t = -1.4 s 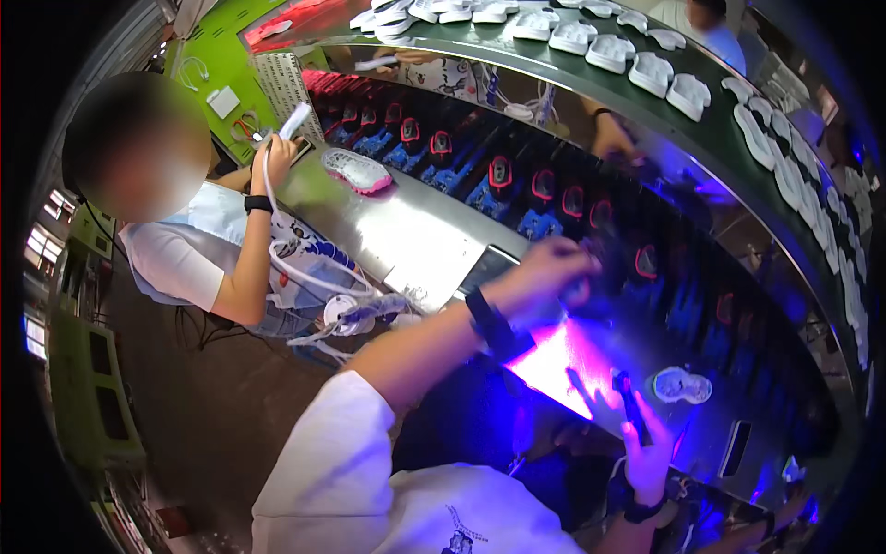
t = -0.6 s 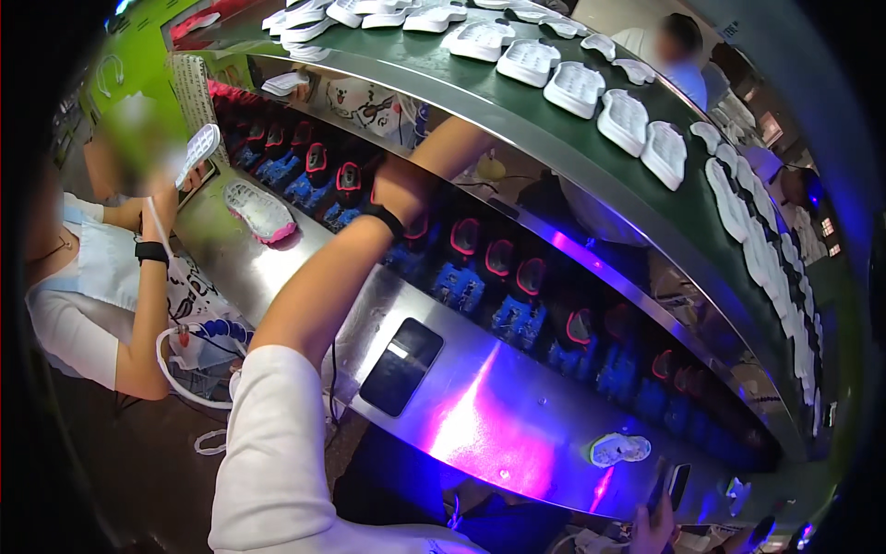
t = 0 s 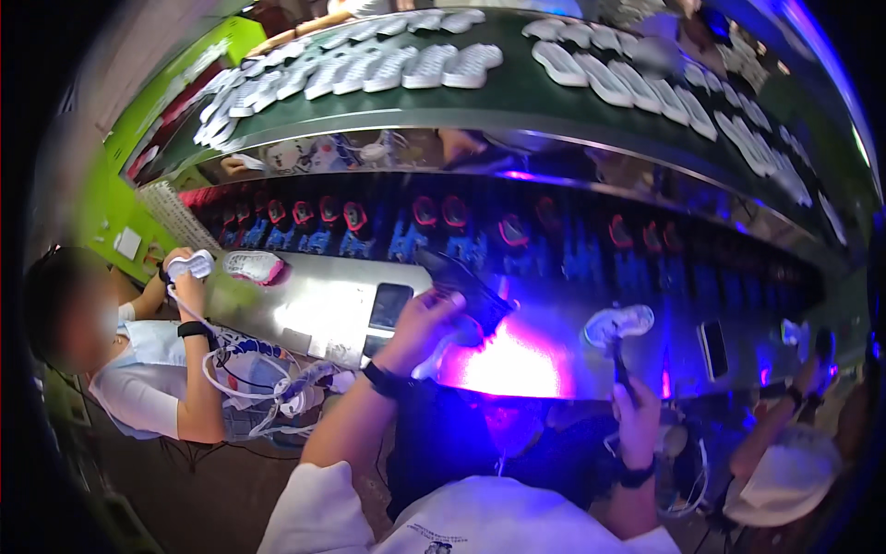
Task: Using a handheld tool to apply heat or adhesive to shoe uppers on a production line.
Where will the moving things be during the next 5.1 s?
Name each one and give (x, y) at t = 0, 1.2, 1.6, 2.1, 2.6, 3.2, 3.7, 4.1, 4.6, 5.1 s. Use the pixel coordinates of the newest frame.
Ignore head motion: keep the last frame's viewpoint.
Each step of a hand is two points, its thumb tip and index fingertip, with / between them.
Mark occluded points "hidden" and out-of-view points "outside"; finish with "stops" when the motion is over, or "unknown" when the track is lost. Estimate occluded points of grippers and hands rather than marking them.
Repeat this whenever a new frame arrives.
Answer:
black-handled adhesive brush: (622, 374) (609, 432) (609, 421) (601, 431) (613, 413) (595, 400) (601, 429) (600, 416) (609, 421) (611, 409)
black shoe upper with red trim: (468, 294) (564, 392) (563, 393) (550, 398) (544, 393) (550, 405) (564, 399) (556, 383) (536, 384) (544, 409)
left hand: (456, 297)/(462, 290) (535, 427)/(566, 414) (532, 409)/(561, 392) (518, 402)/(538, 371) (520, 412)/(531, 375) (543, 449)/(549, 405) (555, 420)/(556, 402) (548, 405)/(544, 390) (539, 385)/(535, 382) (522, 388)/(543, 401)
right hand: (615, 392)/(618, 373) (604, 446)/(601, 424) (602, 437)/(601, 415) (594, 446)/(592, 429) (607, 431)/(609, 403) (597, 417)/(595, 393) (592, 440)/(593, 419) (598, 428)/(594, 411) (608, 437)/(611, 415) (616, 424)/(619, 400)

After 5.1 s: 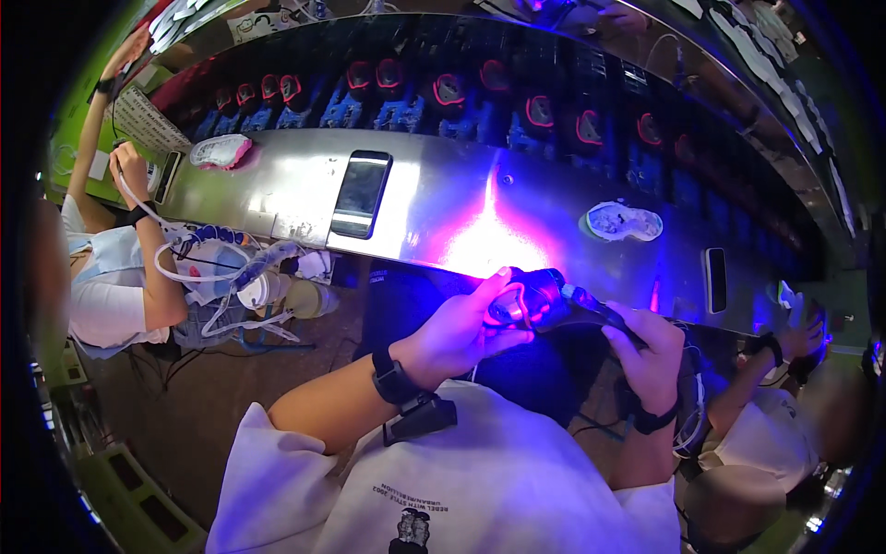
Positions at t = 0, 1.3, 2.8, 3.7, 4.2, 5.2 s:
black-handled adhesive brush: (604, 313) (669, 276) (616, 314) (610, 342) (597, 334) (609, 309)
black shoe upper with red trim: (523, 299) (297, 70) (328, 63) stops
black shoe upper with red trim: (359, 73) (359, 73) (564, 324) (551, 289) (544, 296) (544, 296)
left hand: (499, 271)/(524, 290) (326, 70)/(306, 69) (541, 336)/(572, 339) (531, 307)/(564, 288) (514, 301)/(548, 269) (534, 335)/(547, 276)
right hand: (607, 332)/(614, 303) (657, 307)/(664, 295) (617, 336)/(627, 305) (606, 359)/(605, 335) (594, 353)/(591, 332) (605, 329)/(606, 307)

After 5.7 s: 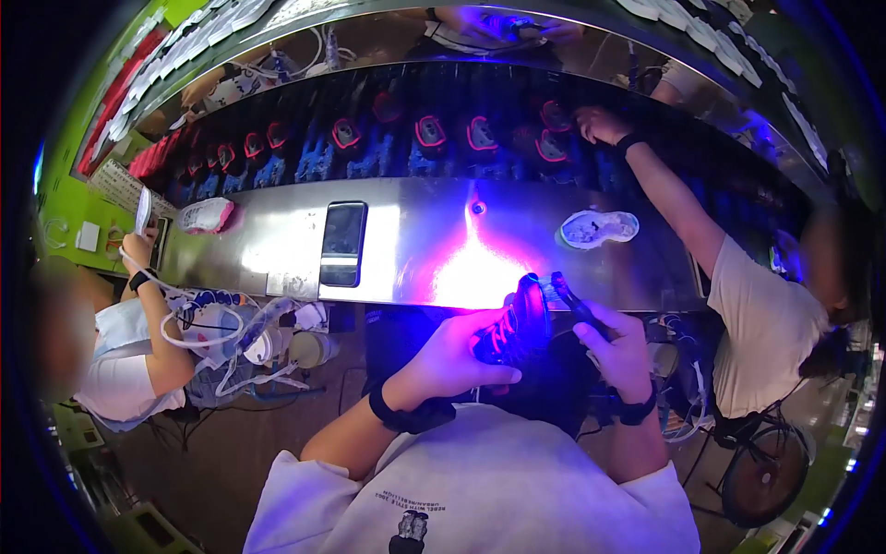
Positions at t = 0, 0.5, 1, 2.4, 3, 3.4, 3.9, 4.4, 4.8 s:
black-handled adhesive brush: (579, 307) (582, 344) (590, 344) (592, 331) (607, 265) (677, 263) (646, 282) (593, 308) (584, 335)
black shoe upper with red trim: (518, 325) (522, 326) (517, 295) (520, 315) (238, 133) (242, 137) (248, 142) (254, 148) (254, 148)
black shoe upper with red trim: (386, 107) (386, 107) (386, 107) (386, 107) (386, 107) (386, 107) (292, 103) (489, 292) (534, 352)
left hand: (516, 375)/(526, 327) (524, 355)/(528, 327) (525, 322)/(520, 306) (499, 305)/(534, 311) (290, 120)/(266, 121) (289, 127)/(274, 125) (347, 112)/(340, 113) (494, 308)/(471, 256) (514, 374)/(537, 362)
right hand: (574, 332)/(575, 303) (579, 353)/(576, 329) (587, 364)/(584, 340) (587, 346)/(589, 316) (604, 300)/(611, 280) (666, 300)/(674, 284) (636, 311)/(644, 294) (588, 327)/(589, 300) (583, 358)/(586, 326)

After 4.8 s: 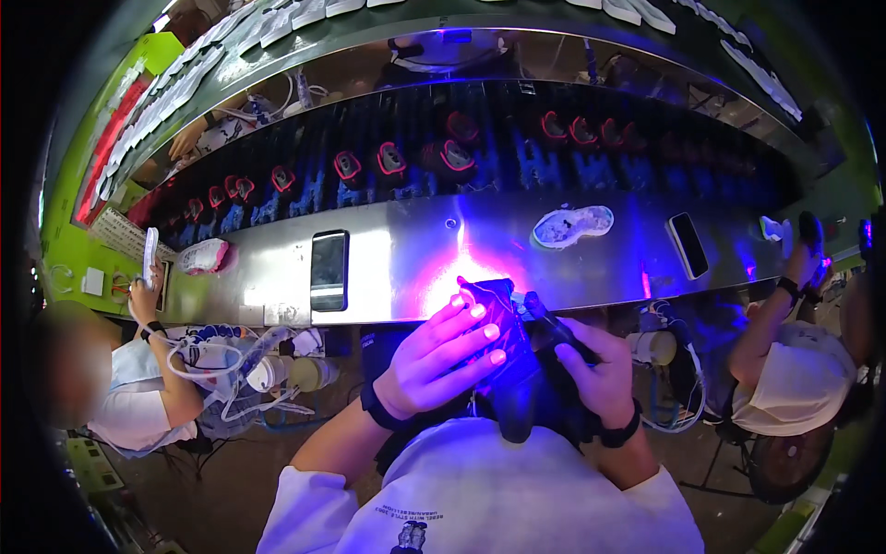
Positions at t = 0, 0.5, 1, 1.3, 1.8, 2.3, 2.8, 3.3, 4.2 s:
black-handled adhesive brush: (556, 327) (566, 331) (569, 340) (562, 344) (562, 340) (572, 332) (577, 324) (566, 314) (585, 338)
black shoe upper with red trim: (504, 346) (508, 327) (486, 311) (485, 319) (490, 321) (492, 309) (502, 323) (501, 314) (498, 294)
left hand: (485, 369)/(501, 352) (488, 355)/(512, 341) (469, 336)/(490, 312) (461, 335)/(480, 305) (460, 335)/(480, 299) (465, 327)/(470, 285) (492, 361)/(496, 311) (510, 353)/(512, 320) (505, 311)/(501, 299)
right hand: (559, 350)/(556, 317) (570, 348)/(563, 321) (565, 355)/(559, 334) (557, 362)/(551, 339) (559, 354)/(555, 332) (568, 352)/(570, 324) (571, 342)/(567, 319) (564, 331)/(557, 307) (584, 353)/(581, 331)

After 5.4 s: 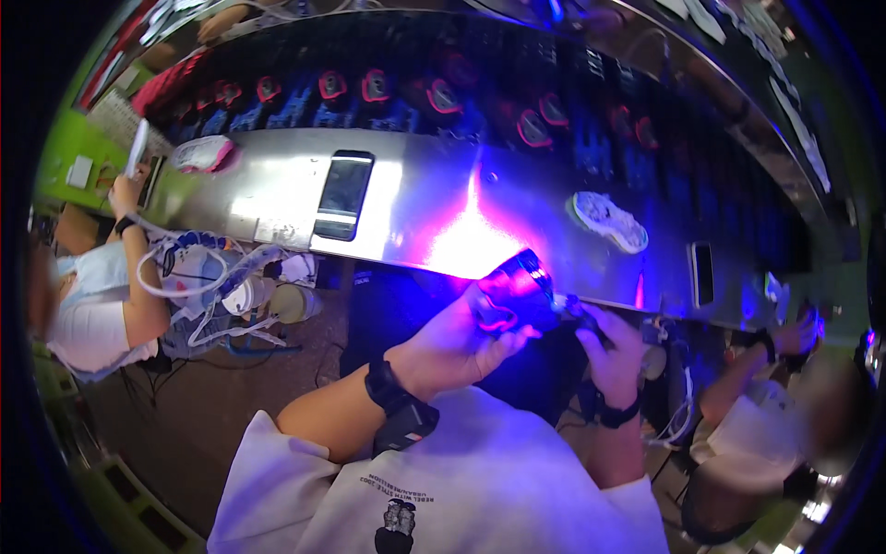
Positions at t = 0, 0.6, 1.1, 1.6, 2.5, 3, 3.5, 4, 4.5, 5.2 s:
black-handled adhesive brush: (587, 321) (613, 264) (628, 274) (621, 288) (590, 353) (588, 348) (580, 346) (586, 347) (596, 327) (586, 318)
black shoe upper with red trim: (512, 291) (273, 70) (271, 75) stops
black shoe upper with red trim: (374, 84) (374, 84) (374, 84) (369, 99) (541, 339) (529, 311) (527, 305) (522, 304) (527, 307) (522, 312)
left hand: (497, 275)/(532, 292) (306, 64)/(281, 64) (331, 56)/(321, 54) (366, 93)/(373, 99) (511, 347)/(543, 346) (499, 325)/(536, 310) (494, 305)/(526, 282) (489, 309)/(512, 274) (497, 344)/(518, 298) (514, 360)/(531, 311)
right hand: (576, 333)/(582, 305) (605, 303)/(615, 280) (621, 307)/(630, 291) (612, 316)/(623, 292) (586, 368)/(588, 341) (582, 363)/(582, 341) (572, 360)/(569, 343) (576, 365)/(585, 341) (587, 342)/(596, 317) (584, 337)/(584, 311)

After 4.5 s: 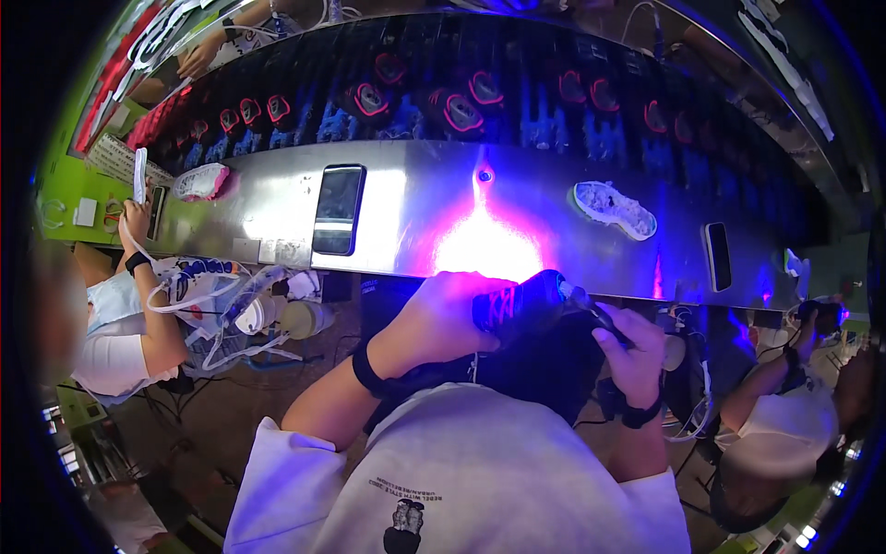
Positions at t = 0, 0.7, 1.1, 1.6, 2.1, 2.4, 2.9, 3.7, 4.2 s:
black-handled adhesive brush: (599, 317) (587, 308) (583, 334) (598, 334) (598, 320) (601, 308) (602, 312) (571, 273) (641, 265)
black shoe upper with red trim: (523, 303) (516, 308) (518, 307) (514, 278) (510, 282) (519, 295) (526, 304) (357, 119) (276, 109)
left hand: (496, 344)/(513, 295) (513, 359)/(528, 307) (522, 338)/(527, 309) (524, 305)/(518, 291) (504, 281)/(513, 299) (493, 273)/(516, 296) (506, 294)/(541, 318) (353, 120)/(329, 116) (288, 101)/(268, 101)
right hand: (591, 334)/(598, 306) (587, 328)/(584, 301) (575, 348)/(576, 323) (597, 346)/(594, 325) (601, 342)/(606, 314) (607, 328)/(611, 296) (598, 330)/(603, 301) (573, 300)/(580, 270) (632, 295)/(646, 276)

